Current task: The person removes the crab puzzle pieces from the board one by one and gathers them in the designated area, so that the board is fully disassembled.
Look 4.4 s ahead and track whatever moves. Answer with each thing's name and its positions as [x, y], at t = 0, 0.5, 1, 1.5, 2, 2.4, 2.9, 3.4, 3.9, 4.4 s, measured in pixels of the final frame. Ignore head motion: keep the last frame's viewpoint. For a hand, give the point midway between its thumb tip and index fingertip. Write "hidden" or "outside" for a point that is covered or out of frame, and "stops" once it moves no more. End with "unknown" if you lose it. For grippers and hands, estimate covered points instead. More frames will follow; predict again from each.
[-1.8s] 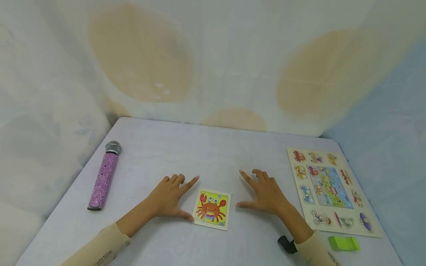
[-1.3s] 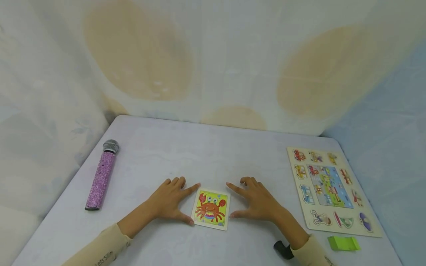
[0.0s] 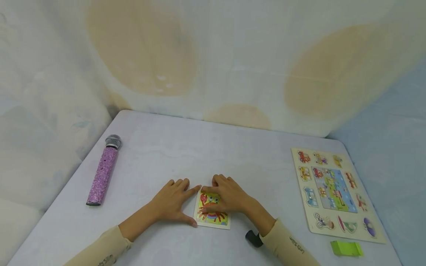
red open-claw puzzle piece: [204, 196] [204, 196] [205, 198] [204, 197] [202, 198] [202, 196] [203, 196] [232, 168] [237, 158] [237, 157]
left hand: [200, 205] [200, 206] [200, 212] [201, 219] [198, 209] [202, 204] stops
right hand: [203, 201] [207, 196] [207, 197] [208, 199] [205, 198] [204, 196] [207, 193] [236, 168] [241, 158] [234, 168]

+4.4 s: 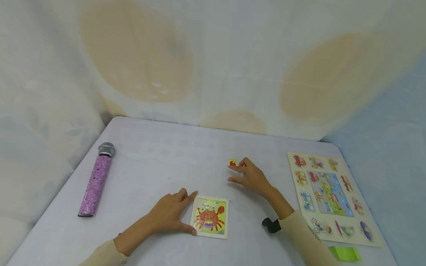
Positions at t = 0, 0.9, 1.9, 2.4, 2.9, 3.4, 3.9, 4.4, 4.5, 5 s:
left hand: [198, 212] [200, 215] [199, 215] [200, 215] [200, 215] [199, 215] [202, 218] [208, 228] stops
right hand: [230, 174] [210, 207] [206, 209] [209, 208] [214, 202] stops

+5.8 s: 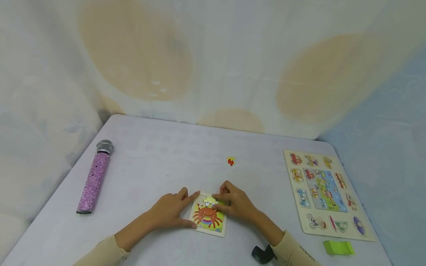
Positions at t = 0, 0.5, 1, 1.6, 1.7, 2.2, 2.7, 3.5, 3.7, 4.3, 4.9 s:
yellow crab-eyes puzzle piece: [210, 202] [211, 201] [233, 177] [243, 163] [243, 162] stops
right hand: [213, 202] [214, 202] [237, 180] [248, 163] [248, 162] [245, 164] [224, 200] [224, 207] [223, 207] [222, 204] [219, 202]

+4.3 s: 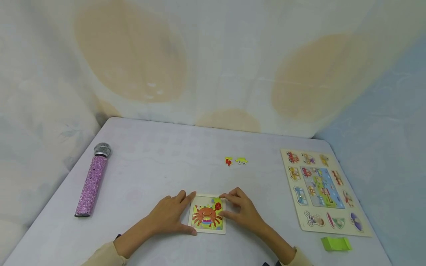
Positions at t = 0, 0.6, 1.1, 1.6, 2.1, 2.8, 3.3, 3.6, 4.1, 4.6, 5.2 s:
red round-claw puzzle piece: [218, 204] [217, 204] [217, 201] [240, 185] [256, 170] [256, 163] stops
right hand: [220, 205] [216, 203] [217, 200] [240, 187] [258, 171] [257, 164] [252, 168] [239, 178] [207, 205] [200, 207] [200, 209]

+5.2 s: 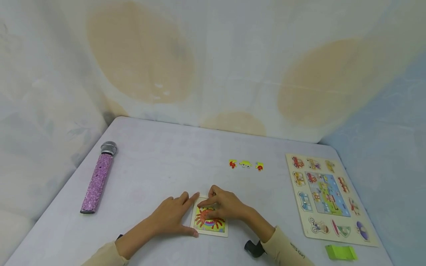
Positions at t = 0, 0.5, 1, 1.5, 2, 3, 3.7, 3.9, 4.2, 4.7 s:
left hand: [200, 215] [197, 236] [197, 235] [197, 234] [197, 235] [196, 230] [201, 211] stops

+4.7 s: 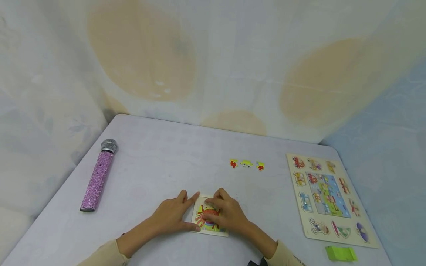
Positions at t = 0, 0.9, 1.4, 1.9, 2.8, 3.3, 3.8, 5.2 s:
crab-legs puzzle piece: [203, 211] [203, 211] [217, 200] [234, 181] [234, 177] stops
left hand: [201, 211] [201, 211] [201, 211] [201, 211] [201, 211] [203, 214] [208, 241] [200, 220]
right hand: [204, 211] [204, 212] [218, 201] [236, 181] [228, 188] [213, 210] [213, 211] [209, 214]

